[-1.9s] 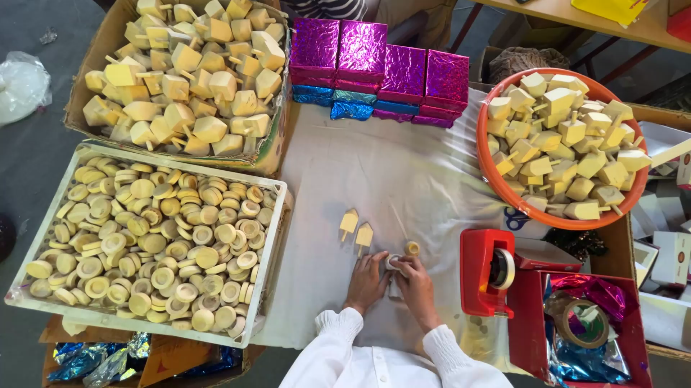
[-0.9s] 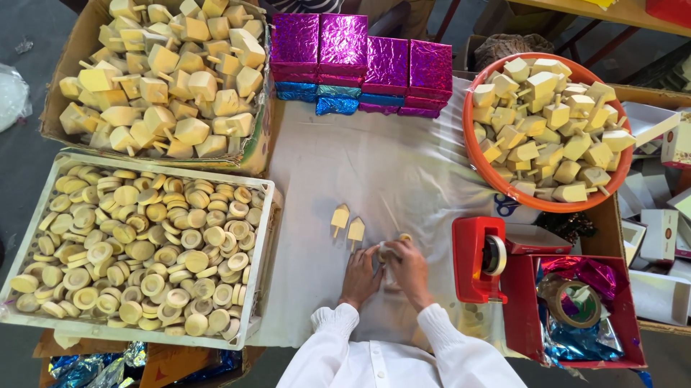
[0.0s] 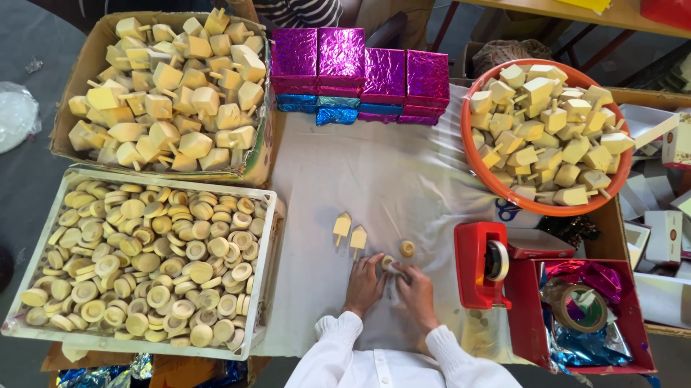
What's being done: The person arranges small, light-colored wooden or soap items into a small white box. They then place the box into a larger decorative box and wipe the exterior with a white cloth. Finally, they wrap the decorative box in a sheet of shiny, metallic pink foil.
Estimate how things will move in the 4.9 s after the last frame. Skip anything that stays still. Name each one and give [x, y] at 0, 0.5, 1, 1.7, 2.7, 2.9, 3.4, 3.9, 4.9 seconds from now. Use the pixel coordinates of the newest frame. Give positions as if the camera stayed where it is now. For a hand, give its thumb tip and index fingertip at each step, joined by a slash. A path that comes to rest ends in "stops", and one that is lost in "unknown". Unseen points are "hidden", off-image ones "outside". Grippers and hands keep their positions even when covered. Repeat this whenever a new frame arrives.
white cloth: [395, 280] [398, 277] [394, 288] [396, 278] [401, 287] [412, 242] [399, 278] [402, 273] [396, 269]
small round wooden disc: [407, 248] [407, 248] [407, 248] [407, 248] [407, 248] [405, 247] [399, 259] [392, 270] [392, 261]
right hand: [398, 276]/[395, 264] [399, 265]/[398, 253] [398, 278]/[397, 266] [395, 264]/[394, 253] [401, 277]/[397, 267] [411, 243]/[409, 231] [401, 267]/[399, 256] [403, 266]/[401, 255] [398, 266]/[396, 255]

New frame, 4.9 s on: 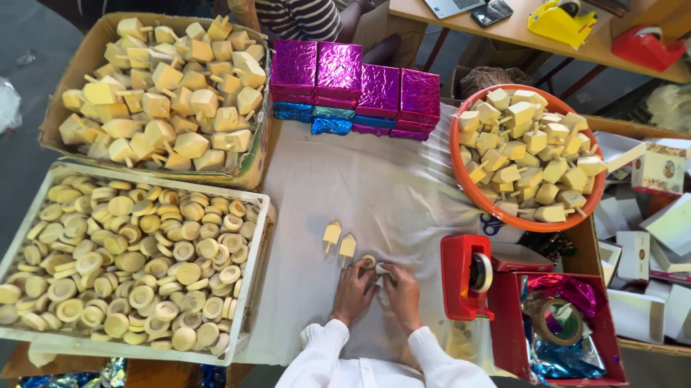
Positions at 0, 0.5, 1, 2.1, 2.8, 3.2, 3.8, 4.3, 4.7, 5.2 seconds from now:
white cloth: [383, 278] [385, 303] [382, 297] [388, 287] [394, 283] [385, 298] [395, 292] [410, 247] [418, 235] [417, 241]
right hand: [385, 275]/[384, 264] [388, 295]/[386, 282] [386, 290]/[386, 278] [391, 275]/[391, 264] [399, 271]/[400, 260] [386, 291]/[388, 279] [398, 281]/[399, 269] [414, 248]/[417, 235] [406, 255]/[413, 240] [383, 284]/[385, 271]

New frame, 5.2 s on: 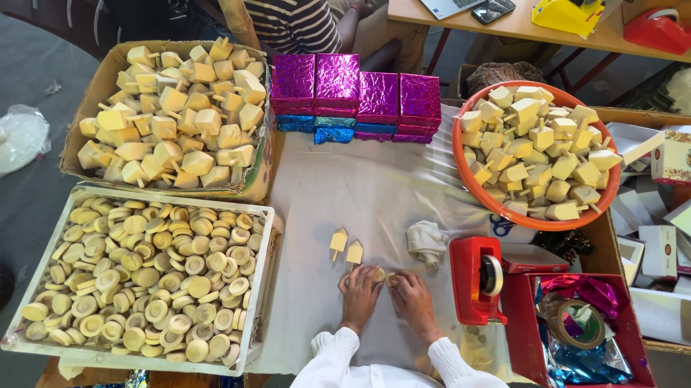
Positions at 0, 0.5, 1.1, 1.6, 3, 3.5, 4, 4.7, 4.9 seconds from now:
small white open box: [661, 317] [661, 317] [661, 317] [661, 317] [661, 317] [661, 317] [637, 306] [579, 255] [435, 310]
left hand: [382, 284]/[376, 267] [382, 284]/[376, 267] [344, 303]/[336, 291] [342, 342]/[342, 335] [359, 327]/[363, 315] [439, 331]/[445, 317] [375, 317]/[376, 302] [394, 320]/[388, 308] [382, 323]/[376, 307]
right hand: [391, 289]/[393, 276] [391, 283]/[395, 269] [399, 303]/[405, 288] [358, 286]/[368, 254] [619, 267]/[667, 254] outside [639, 302]/[659, 289] [617, 251]/[621, 256] [458, 285]/[453, 273]

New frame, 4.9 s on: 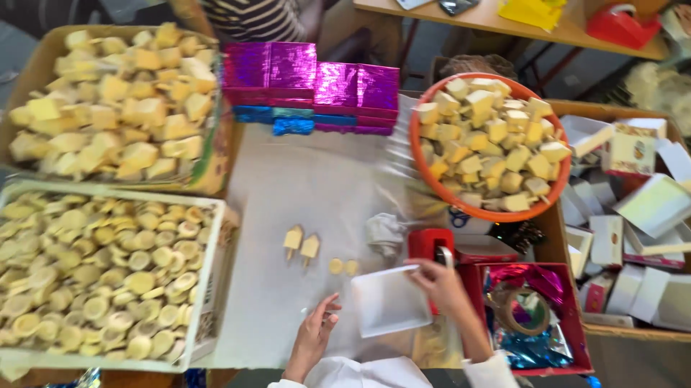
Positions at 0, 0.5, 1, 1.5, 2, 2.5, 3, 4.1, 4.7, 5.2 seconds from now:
white cloth: [384, 234] [384, 234] [382, 231] [342, 290] [334, 286] [355, 278] hidden [349, 295] [332, 291] hidden
small white open box: [391, 301] [342, 307] [338, 304] [341, 296] [342, 289] [350, 285] [353, 283] [351, 286] [352, 285] [342, 266]
left hand: [341, 315]/[337, 299] [316, 306]/[306, 292] [327, 328]/[311, 276] [334, 322]/[315, 275] [333, 314]/[311, 272] [337, 310]/[321, 266] [335, 308]/[322, 265] [335, 311]/[323, 268] [332, 312]/[320, 270] [420, 186]/[435, 115]
right hand: [415, 276]/[412, 264] [359, 286]/[373, 281] [378, 237]/[384, 220] [344, 297]/[351, 285] [339, 290]/[341, 278] [351, 276]/[355, 268] [328, 275]/[330, 268] [351, 303]/[347, 300] [335, 287]/[327, 279] [330, 297]/[325, 289]

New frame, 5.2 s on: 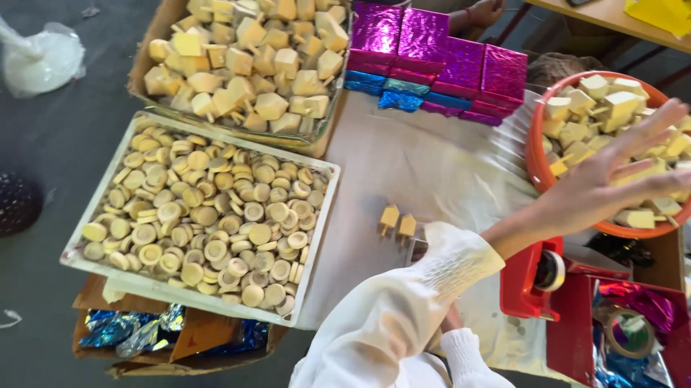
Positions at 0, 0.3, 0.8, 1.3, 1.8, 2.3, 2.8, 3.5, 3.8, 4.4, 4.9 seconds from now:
white cloth: hidden hidden hidden hidden hidden [428, 270] hidden hidden hidden [419, 266] [422, 284]
small white open box: [417, 253] [420, 262] [427, 278] stops
left hand: [672, 183]/[670, 109] [589, 173]/[618, 133] [414, 301]/[411, 255] [414, 299]/[406, 250] stops
right hand: [400, 282]/[396, 274] [400, 281]/[399, 271] [410, 279]/[405, 267] [411, 292]/[404, 286] [411, 266]/[408, 255] [432, 272]/[427, 258] [413, 268]/[414, 255] [424, 291]/[421, 291] [406, 287]/[401, 283] [422, 273]/[416, 259] [428, 285]/[432, 274]

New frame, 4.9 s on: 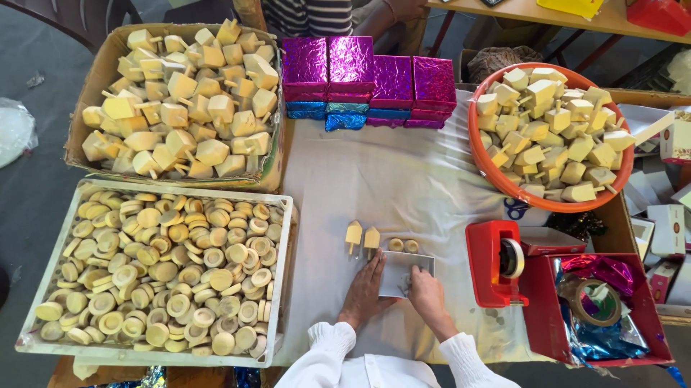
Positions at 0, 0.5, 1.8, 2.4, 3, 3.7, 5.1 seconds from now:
white cloth: [408, 285] hidden hidden [407, 269] [387, 284] [449, 268] [461, 278]
wooden spinning top: [371, 238] [371, 238] [371, 238] [371, 238] [371, 238] [371, 238] [412, 272]
left hand: [398, 300]/[382, 254] [395, 297]/[381, 252] [397, 300]/[382, 255] [397, 299]/[381, 255] [394, 298]/[380, 253] [382, 275]/[374, 249] [409, 286]/[409, 259]
right hand: [414, 285]/[416, 273] [393, 279]/[395, 269] [398, 282]/[388, 273] [416, 271]/[415, 259] [386, 278]/[388, 273] [455, 274]/[458, 259] [411, 276]/[417, 261]

